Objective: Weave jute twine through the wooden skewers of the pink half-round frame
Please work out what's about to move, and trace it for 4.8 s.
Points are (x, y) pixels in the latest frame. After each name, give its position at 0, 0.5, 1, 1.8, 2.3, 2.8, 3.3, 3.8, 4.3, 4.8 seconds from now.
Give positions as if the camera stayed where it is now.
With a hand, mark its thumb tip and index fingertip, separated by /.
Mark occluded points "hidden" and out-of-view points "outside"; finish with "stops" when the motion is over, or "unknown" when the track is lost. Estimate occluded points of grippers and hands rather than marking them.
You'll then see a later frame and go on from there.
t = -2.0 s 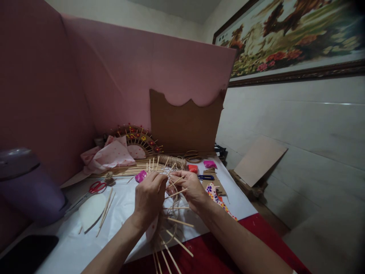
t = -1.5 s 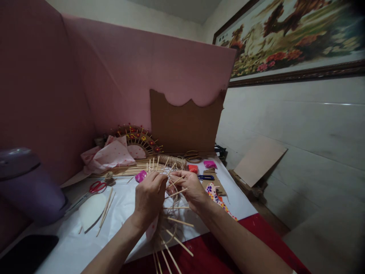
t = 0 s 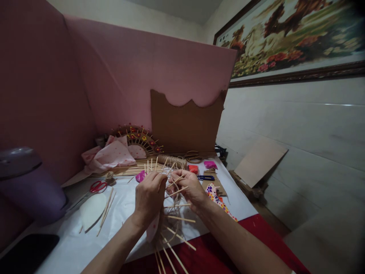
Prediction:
pink half-round frame with wooden skewers: (156, 220) (153, 213) (148, 208) (146, 205) (145, 201) (145, 196) (145, 197) (146, 200) stops
loose jute twine strand: (176, 202) (173, 205) (168, 208) (166, 212) (164, 228) stops
left hand: (165, 178)/(167, 182) (155, 174)/(157, 176) (147, 172)/(149, 174) (141, 172)/(143, 176) (138, 171)/(139, 173) (134, 167)/(135, 170) (134, 169)/(135, 171) (137, 171)/(139, 173) (139, 173)/(142, 174) (140, 173)/(142, 175)
right hand: (171, 173)/(173, 176) (173, 175)/(173, 179) (173, 180)/(170, 185) (176, 187)/(177, 193) (178, 199)/(176, 203) (175, 198)/(171, 190) (167, 207)/(169, 206) (193, 203)/(191, 206) (198, 202)/(196, 204) (200, 200)/(199, 203)

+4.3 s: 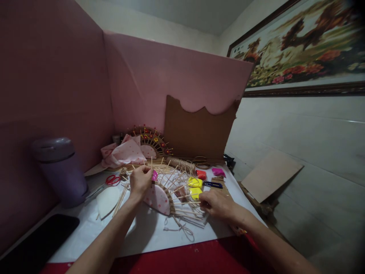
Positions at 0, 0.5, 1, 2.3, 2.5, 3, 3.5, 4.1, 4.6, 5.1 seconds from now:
pink half-round frame with wooden skewers: (158, 198) (158, 198) (159, 198) (159, 204) (161, 206) (165, 210) (165, 212) (163, 209) stops
loose jute twine strand: (180, 222) (180, 222) (180, 222) (180, 222) (180, 222) (185, 222) (186, 222) stops
left hand: (152, 170)/(154, 172) (152, 171)/(154, 173) (153, 171)/(153, 171) (146, 165)/(148, 166) (150, 166)/(152, 164) (167, 178)/(173, 169) (167, 180)/(172, 168) (168, 174)/(171, 167) (170, 175)/(170, 167) (171, 176)/(170, 168)
right hand: (206, 206)/(204, 208) (208, 204)/(207, 207) (210, 204)/(209, 208) (170, 176)/(172, 179) (171, 177)/(173, 181) (172, 179)/(171, 180) (171, 179)/(171, 181) (173, 178)/(173, 177) stops

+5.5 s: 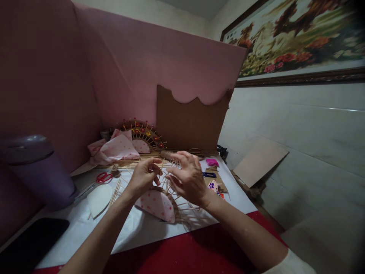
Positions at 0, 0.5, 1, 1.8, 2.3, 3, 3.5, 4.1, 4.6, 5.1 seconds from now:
floral hot glue gun: (215, 189) (215, 189) (215, 189) (234, 171) (177, 177) (173, 177) (174, 177) (179, 176) (180, 171) (181, 172)
loose jute twine strand: (182, 205) (182, 197) stops
left hand: (163, 170)/(163, 163) (163, 168)/(163, 164) (165, 172)/(163, 165) (164, 173)/(163, 165) (165, 173)/(163, 164) (164, 174)/(164, 163) (163, 174)/(164, 164) (162, 175)/(164, 164) (166, 171)/(164, 171) (167, 169)/(164, 172)
right hand: (170, 175)/(169, 171) (217, 174)/(216, 176) (227, 183)/(225, 184) (228, 182)/(229, 185) (177, 186)/(183, 197) (173, 183)/(185, 200) (173, 182)/(183, 198) (179, 185)/(192, 196) (181, 181)/(189, 190) (179, 181)/(186, 190)

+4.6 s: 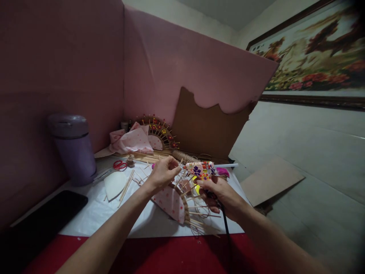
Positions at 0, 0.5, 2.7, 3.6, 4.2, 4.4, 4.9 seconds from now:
floral hot glue gun: (202, 171) (201, 172) (236, 188) (232, 199) stops
loose jute twine strand: (194, 198) (194, 198) (194, 198) (186, 180) (186, 169) stops
right hand: (198, 181)/(205, 192) (196, 181)/(201, 192) (233, 192)/(232, 189) (189, 190)/(187, 193) (179, 178)/(180, 177) (180, 176)/(180, 175) (181, 174)/(181, 172)

